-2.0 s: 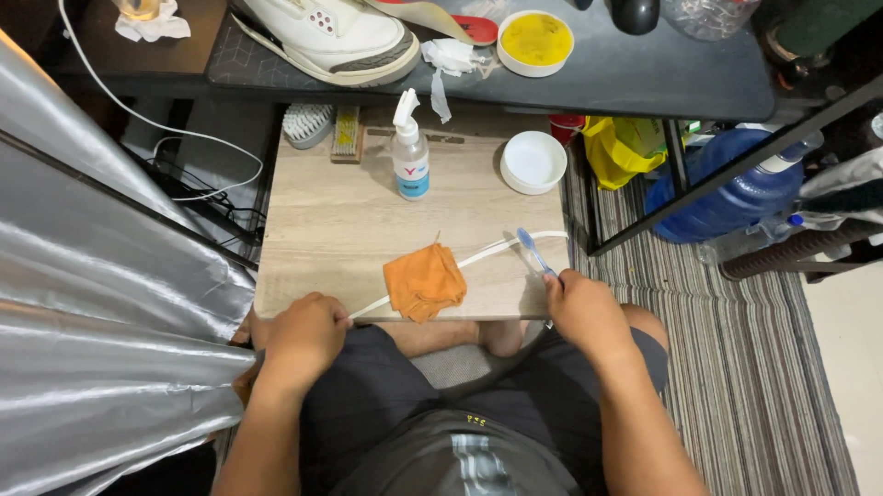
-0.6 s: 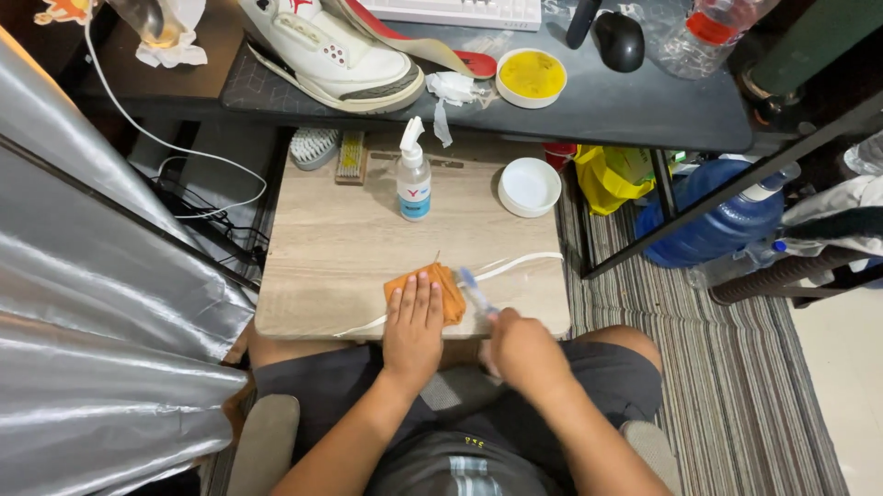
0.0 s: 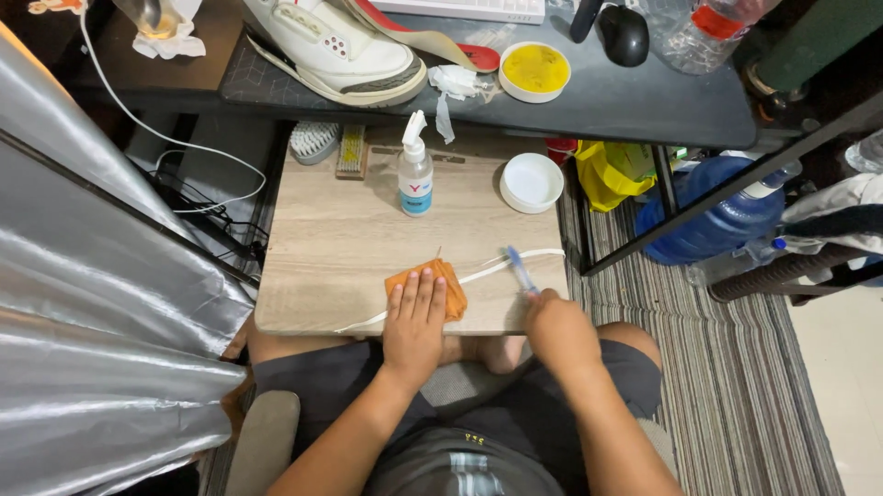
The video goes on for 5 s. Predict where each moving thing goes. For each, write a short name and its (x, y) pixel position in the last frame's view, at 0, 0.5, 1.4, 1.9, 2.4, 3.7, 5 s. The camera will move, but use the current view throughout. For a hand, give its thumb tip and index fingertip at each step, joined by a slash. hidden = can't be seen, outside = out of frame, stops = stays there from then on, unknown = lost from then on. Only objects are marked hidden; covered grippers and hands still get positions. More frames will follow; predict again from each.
blue toothbrush: (521, 273) (489, 287) (473, 297) (509, 281) (510, 283) (516, 280) (526, 275)
left hand: (437, 307)/(444, 280) (446, 307)/(452, 296) (452, 313)/(465, 300) (448, 309)/(450, 301) stops
right hand: (533, 299)/(545, 314) (510, 318)/(519, 330) (487, 320)/(500, 335) (522, 304)/(533, 319) (523, 311)/(532, 323) (527, 304)/(539, 320) (540, 300)/(550, 316)

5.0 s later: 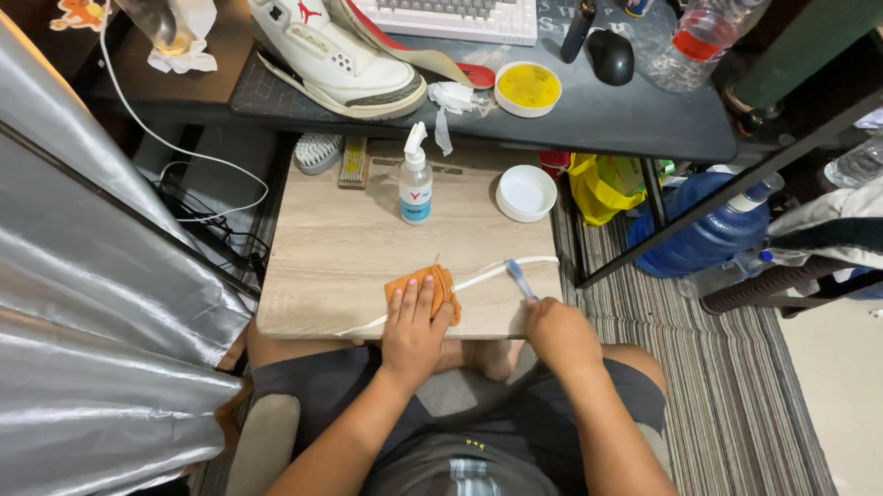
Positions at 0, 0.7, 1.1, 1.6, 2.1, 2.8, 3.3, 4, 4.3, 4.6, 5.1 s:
blue toothbrush: (521, 281) (522, 280) (479, 302) (485, 295) (514, 287) (514, 288) (483, 295) (495, 294) (510, 285) (480, 303) (471, 308)
right hand: (535, 305)/(545, 321) (537, 302)/(544, 318) (497, 324)/(510, 338) (501, 322)/(514, 336) (527, 309)/(538, 327) (529, 314)/(538, 327) (499, 322)/(513, 336) (513, 319)/(524, 334) (525, 311)/(536, 325) (497, 327)/(511, 340) (491, 333)/(503, 345)

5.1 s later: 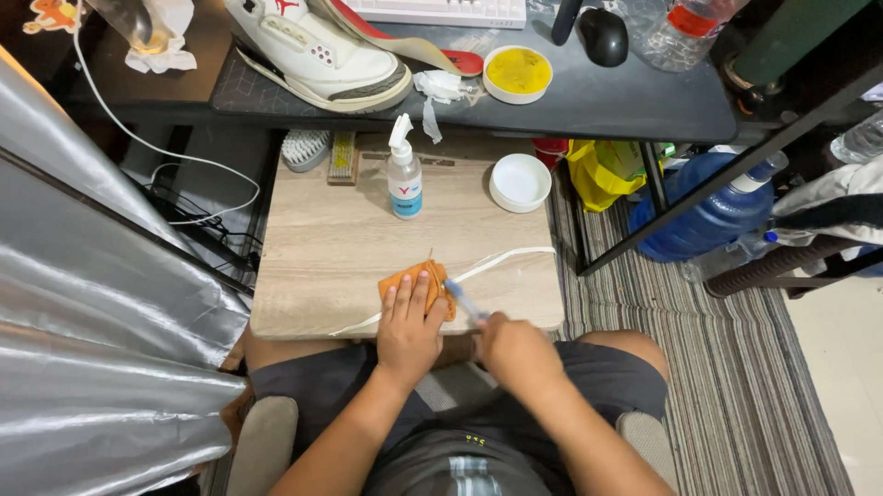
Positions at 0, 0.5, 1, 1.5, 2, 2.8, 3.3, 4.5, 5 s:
blue toothbrush: (465, 302) (515, 274) (491, 288) (461, 301) (497, 289) (478, 300) (484, 299) (473, 305) (521, 277)
right hand: (486, 326)/(499, 338) (525, 299)/(539, 315) (507, 311)/(521, 325) (477, 325)/(492, 340) (513, 310)/(530, 325) (493, 329)/(503, 320) (501, 329)/(505, 312) (489, 334)/(499, 333) (534, 308)/(542, 310)

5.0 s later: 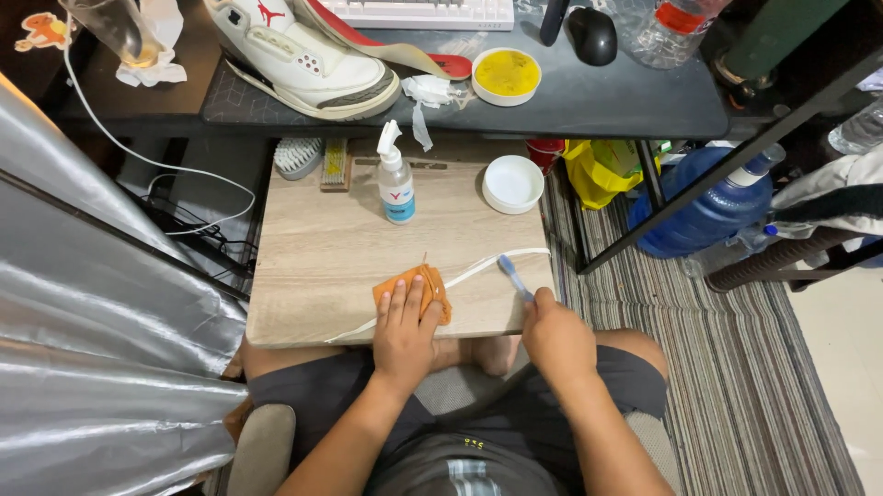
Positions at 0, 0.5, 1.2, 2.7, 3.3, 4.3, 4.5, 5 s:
blue toothbrush: (516, 278) (461, 303) (484, 292) (460, 295) (465, 295) (492, 279) (508, 269) (490, 280)
right hand: (530, 309)/(538, 311) (479, 326)/(486, 338) (494, 323)/(507, 321) (483, 324)/(495, 328) (481, 326)/(494, 330) (511, 302)/(522, 313) (521, 298)/(532, 309) (512, 308)/(520, 318)

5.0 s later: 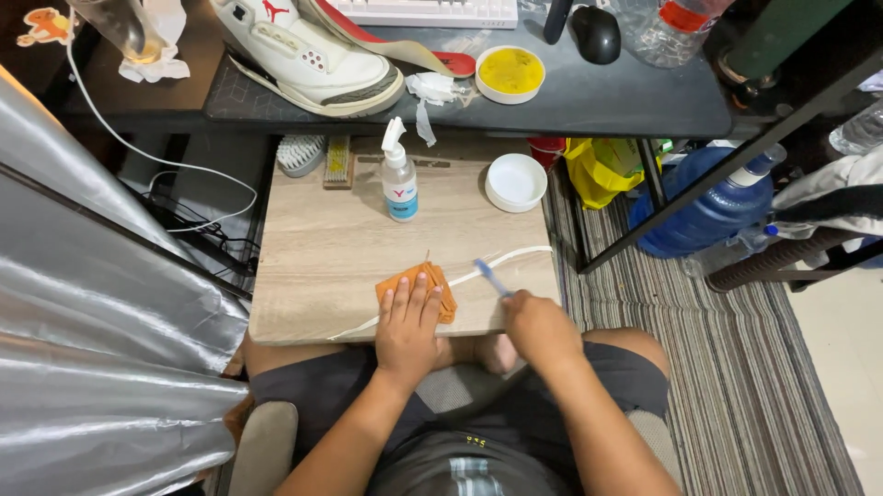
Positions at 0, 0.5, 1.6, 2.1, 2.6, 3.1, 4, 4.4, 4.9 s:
blue toothbrush: (493, 280) (467, 290) (512, 269) (498, 279) (471, 295) (498, 274) (468, 295) (490, 278) (510, 274)
right hand: (514, 307)/(522, 318) (486, 314)/(500, 326) (526, 302)/(537, 311) (515, 302)/(528, 315) (491, 327)/(501, 332) (513, 301)/(524, 313) (487, 317)/(500, 328) (509, 310)/(521, 318) (523, 293)/(537, 309)

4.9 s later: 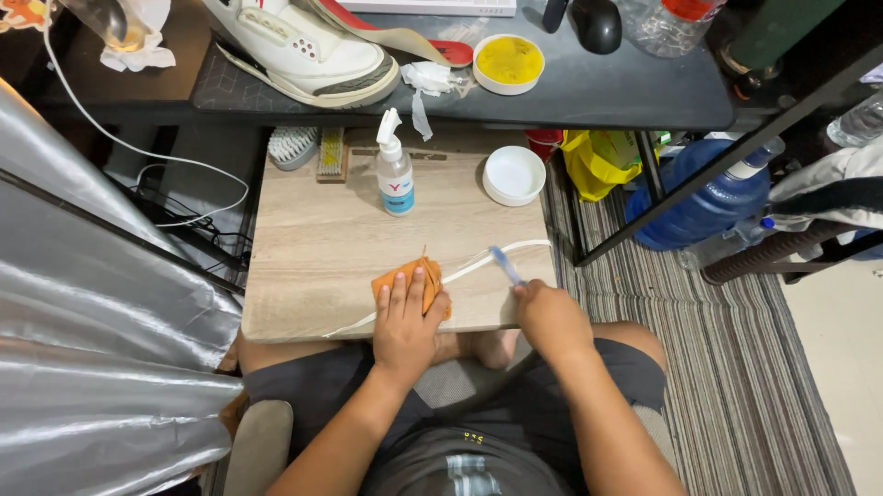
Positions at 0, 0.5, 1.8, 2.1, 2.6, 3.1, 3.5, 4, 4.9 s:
blue toothbrush: (508, 269) (475, 288) (459, 295) (511, 271) (458, 293) (491, 275) (497, 277) (460, 291) (488, 281)
right hand: (522, 288)/(536, 304) (488, 312)/(505, 326) (480, 323)/(492, 331) (520, 296)/(530, 311) (476, 312)/(490, 327) (509, 302)/(519, 312) (514, 297)/(525, 311) (478, 309)/(492, 322) (509, 303)/(518, 315)

